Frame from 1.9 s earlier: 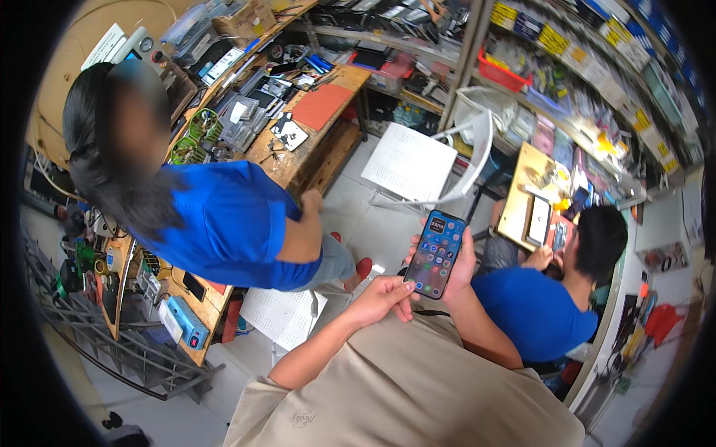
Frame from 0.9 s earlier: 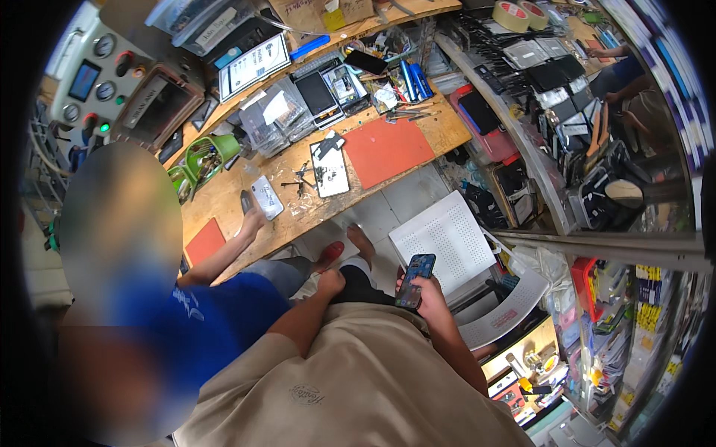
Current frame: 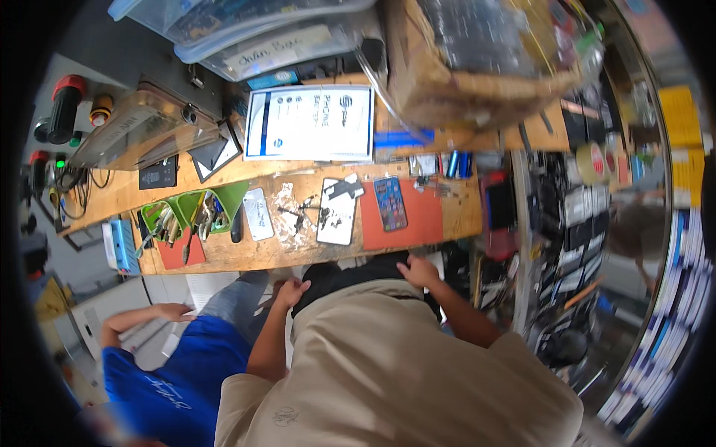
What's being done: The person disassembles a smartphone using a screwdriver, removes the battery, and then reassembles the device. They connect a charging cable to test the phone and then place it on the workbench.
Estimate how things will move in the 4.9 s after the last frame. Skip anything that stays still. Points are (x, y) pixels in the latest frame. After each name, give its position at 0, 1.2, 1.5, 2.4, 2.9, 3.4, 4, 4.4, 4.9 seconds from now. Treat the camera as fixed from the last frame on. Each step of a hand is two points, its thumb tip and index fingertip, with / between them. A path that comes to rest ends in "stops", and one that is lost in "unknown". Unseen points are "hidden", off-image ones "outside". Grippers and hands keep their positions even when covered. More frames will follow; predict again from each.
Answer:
smartphone: (390, 203) (390, 203) (390, 203) (390, 203) (396, 205) (392, 220) stops
blank white mat with black border: hidden hidden hidden (350, 220) (340, 208) stops
white mat covered with phone parts: (338, 210) (338, 210) (338, 210) (300, 212) stops
dark gray screwdriver: hidden hidden hidden hidden (437, 183) (437, 183) (436, 183) (467, 162) (432, 146)
left hand: (309, 283)/(303, 287) (364, 229)/(361, 222) (377, 248)/(367, 243) (293, 245)/(280, 241) (363, 234)/(363, 216) (403, 233)/(407, 202) (401, 231)/(402, 201) (408, 233)/(409, 206) (408, 231)/(407, 206)
right hand: (402, 263)/(410, 265) (381, 272)/(379, 266) (512, 198)/(512, 194) (380, 223)/(372, 213) (401, 232)/(411, 202) (448, 172)/(451, 162) (442, 190)/(441, 179) (454, 173)/(455, 165) (424, 167)/(433, 167)

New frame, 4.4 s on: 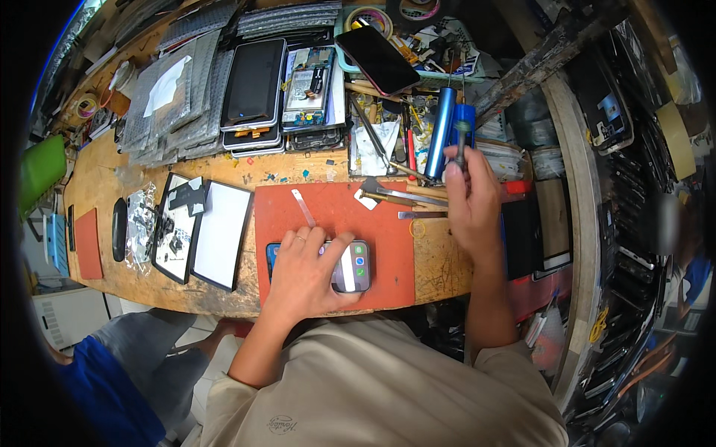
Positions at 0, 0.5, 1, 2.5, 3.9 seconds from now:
dark gray screwdriver: (461, 148) (394, 125) hidden (389, 127) (389, 127)
silver precision screwdriver: hidden hidden (449, 159) (406, 248) (394, 262)
left hand: (351, 285)/(351, 237) (350, 282)/(342, 236) (334, 275)/(305, 227) (326, 282)/(323, 236) (326, 284)/(321, 237)
right hand: (437, 175)/(439, 158) (384, 167)/(402, 169) (447, 155)/(446, 152) (414, 243)/(402, 221) (407, 257)/(393, 242)

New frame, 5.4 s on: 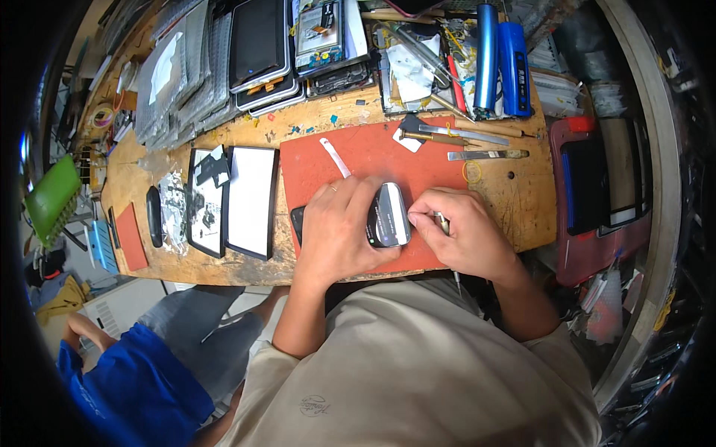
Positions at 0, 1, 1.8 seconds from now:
smartphone: (364, 218) (375, 215) (344, 215)
left hand: (389, 240)/(380, 182) (420, 230)/(412, 181) (409, 226)/(320, 207)
right hand: (415, 218)/(416, 218) (318, 177)/(331, 175) (438, 117)/(447, 103)

